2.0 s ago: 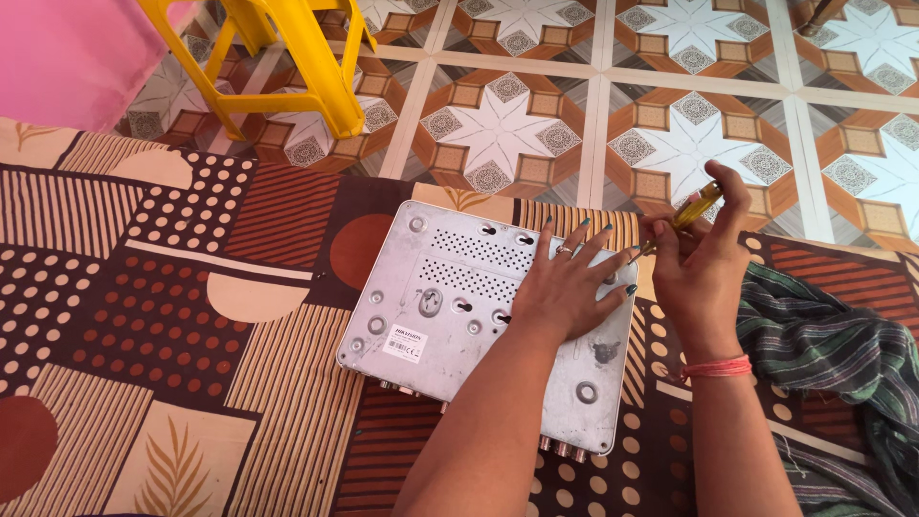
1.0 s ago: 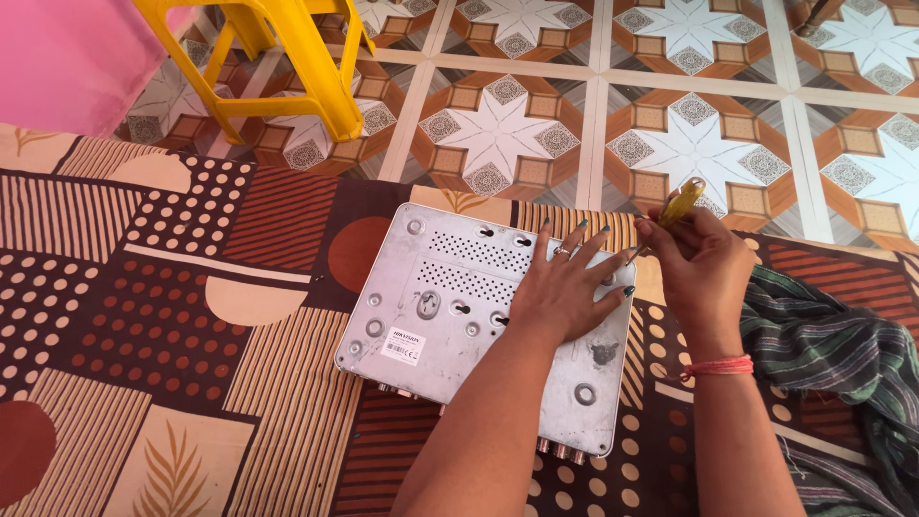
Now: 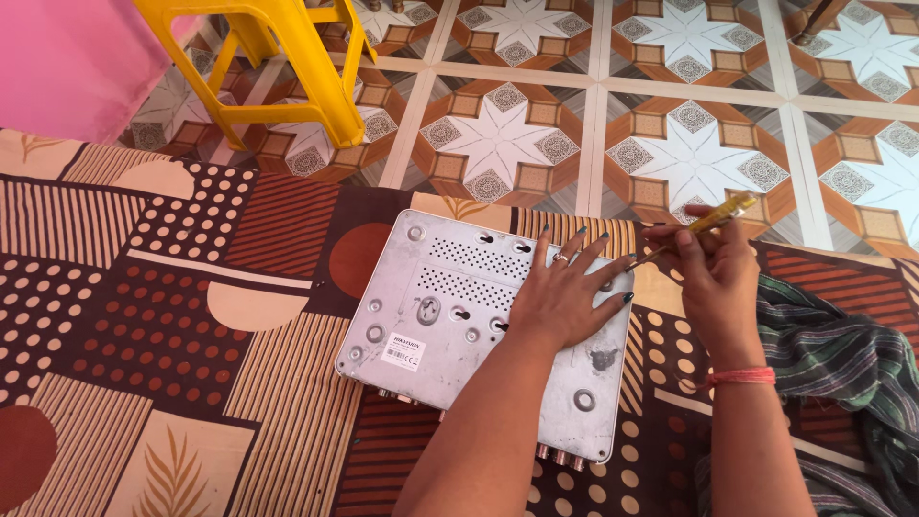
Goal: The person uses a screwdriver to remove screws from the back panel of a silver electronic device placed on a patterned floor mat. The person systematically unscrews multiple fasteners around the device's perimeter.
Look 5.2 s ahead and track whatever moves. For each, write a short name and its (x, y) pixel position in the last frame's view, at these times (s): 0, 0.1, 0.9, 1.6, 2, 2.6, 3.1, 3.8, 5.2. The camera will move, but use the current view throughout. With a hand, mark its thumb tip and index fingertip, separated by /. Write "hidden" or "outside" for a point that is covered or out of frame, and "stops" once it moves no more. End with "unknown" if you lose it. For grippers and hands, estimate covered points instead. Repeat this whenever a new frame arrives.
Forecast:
right hand: (685, 231)/(683, 216) (693, 232)/(704, 217) (666, 230)/(689, 221) (665, 227)/(684, 227) (665, 234)/(669, 223) (682, 234)/(693, 213) (679, 235)/(677, 213) (667, 229)/(669, 217) (668, 242)/(670, 222)

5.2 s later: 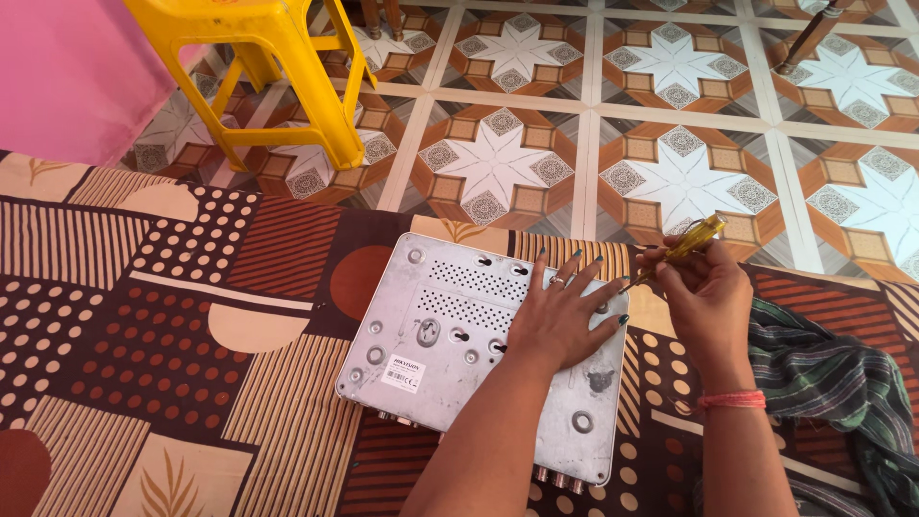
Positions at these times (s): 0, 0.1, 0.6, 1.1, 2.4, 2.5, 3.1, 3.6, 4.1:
left hand: (619, 321)/(621, 279) (618, 321)/(620, 279) (619, 321)/(621, 279) (619, 320)/(618, 273) (617, 321)/(606, 268) stops
right hand: (663, 264)/(665, 244) (662, 264)/(663, 242) (652, 261)/(661, 245) (670, 266)/(671, 253) (656, 260)/(672, 251) (659, 260)/(670, 246) (665, 265)/(672, 245) (662, 264)/(666, 259) (653, 262)/(665, 263)

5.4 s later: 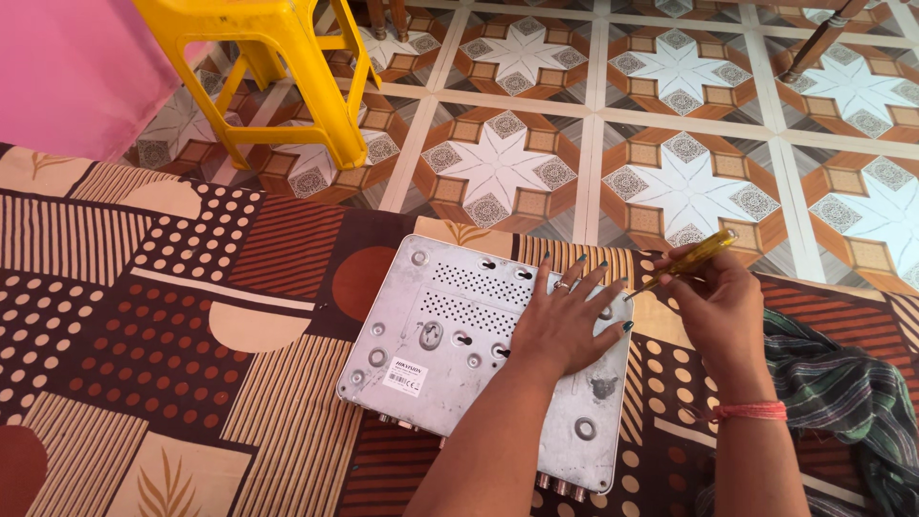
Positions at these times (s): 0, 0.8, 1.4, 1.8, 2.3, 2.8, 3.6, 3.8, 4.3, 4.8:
right hand: (668, 277)/(674, 257) (664, 265)/(683, 258) (668, 269)/(683, 255) (684, 274)/(698, 253) (664, 259)/(666, 254) (658, 260)/(672, 251) (666, 261)/(684, 261) (664, 259)/(682, 259) (659, 263)/(674, 255) (669, 265)/(695, 243)

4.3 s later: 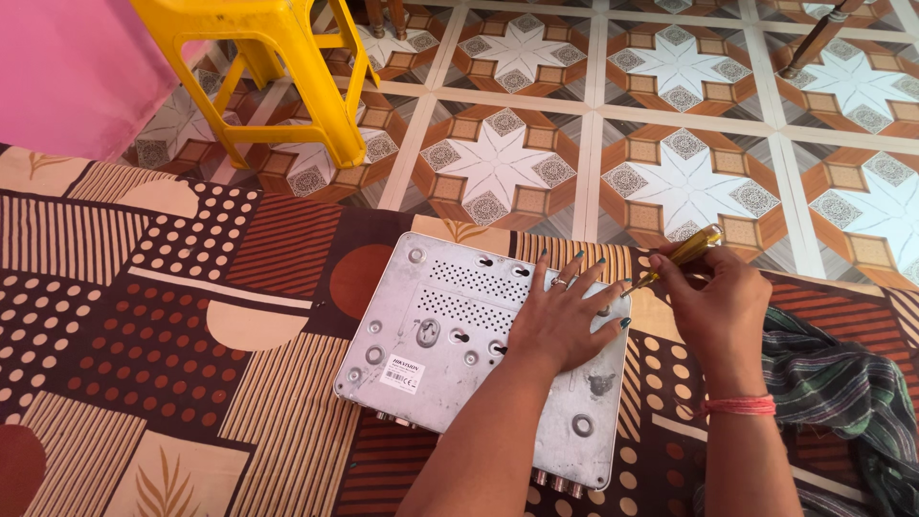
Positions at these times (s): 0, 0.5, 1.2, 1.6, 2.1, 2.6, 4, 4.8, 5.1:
right hand: (656, 259)/(671, 250) (666, 260)/(691, 238) (650, 248)/(692, 219) (666, 251)/(680, 211) (653, 242)/(671, 221) (679, 243)/(696, 200) (693, 238)/(712, 225) (710, 228)/(727, 217) (705, 234)/(721, 214)

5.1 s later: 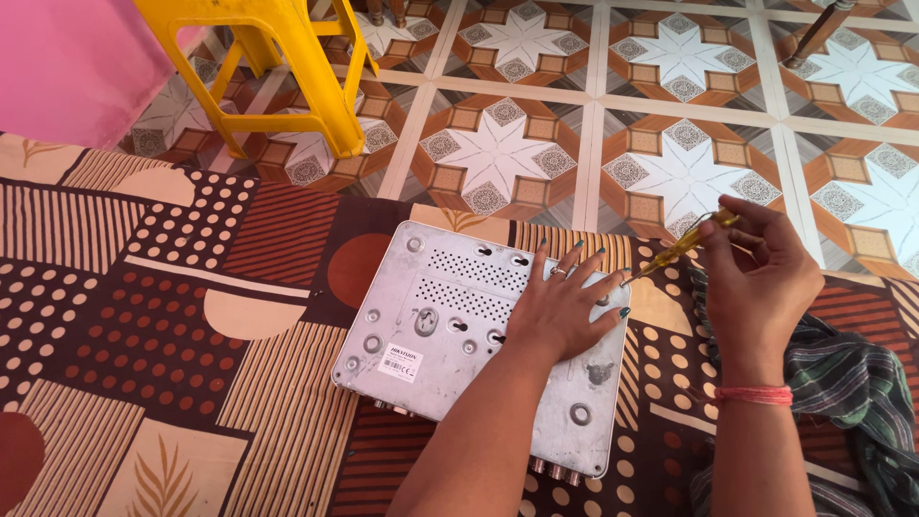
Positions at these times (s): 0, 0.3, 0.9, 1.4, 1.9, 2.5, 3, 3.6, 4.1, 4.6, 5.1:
yellow-handled screwdriver: (681, 246) (685, 251) (697, 265) (686, 260) (677, 245) (686, 253) (682, 248) (686, 251) stops
right hand: (706, 224)/(722, 205) (711, 224)/(728, 208) (720, 242)/(753, 240) (710, 231)/(734, 221) (701, 229)/(709, 207) (705, 228)/(724, 218) (710, 227)/(719, 206) (710, 234)/(718, 209) (703, 231)/(725, 222) (708, 236)/(710, 206) (718, 229)/(751, 223)

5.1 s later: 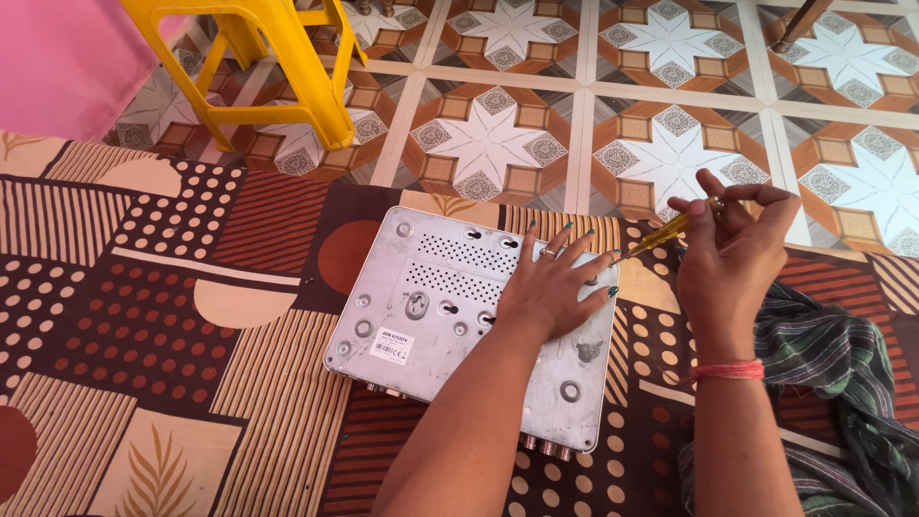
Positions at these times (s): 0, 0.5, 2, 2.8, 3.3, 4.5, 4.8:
yellow-handled screwdriver: (671, 228) (668, 225) (680, 225) (661, 225) (642, 249) (609, 264) (580, 290)
left hand: (606, 294)/(608, 254) (606, 294)/(608, 254) (604, 294)/(601, 248) (604, 295)/(602, 247) (609, 295)/(604, 247) (583, 281)/(580, 267) (545, 300)/(536, 293)
right hand: (700, 202)/(732, 195) (688, 194)/(718, 193) (716, 215)/(734, 200) (644, 230)/(669, 202) (621, 257)/(636, 255) (590, 269)/(610, 276) (560, 292)/(583, 292)

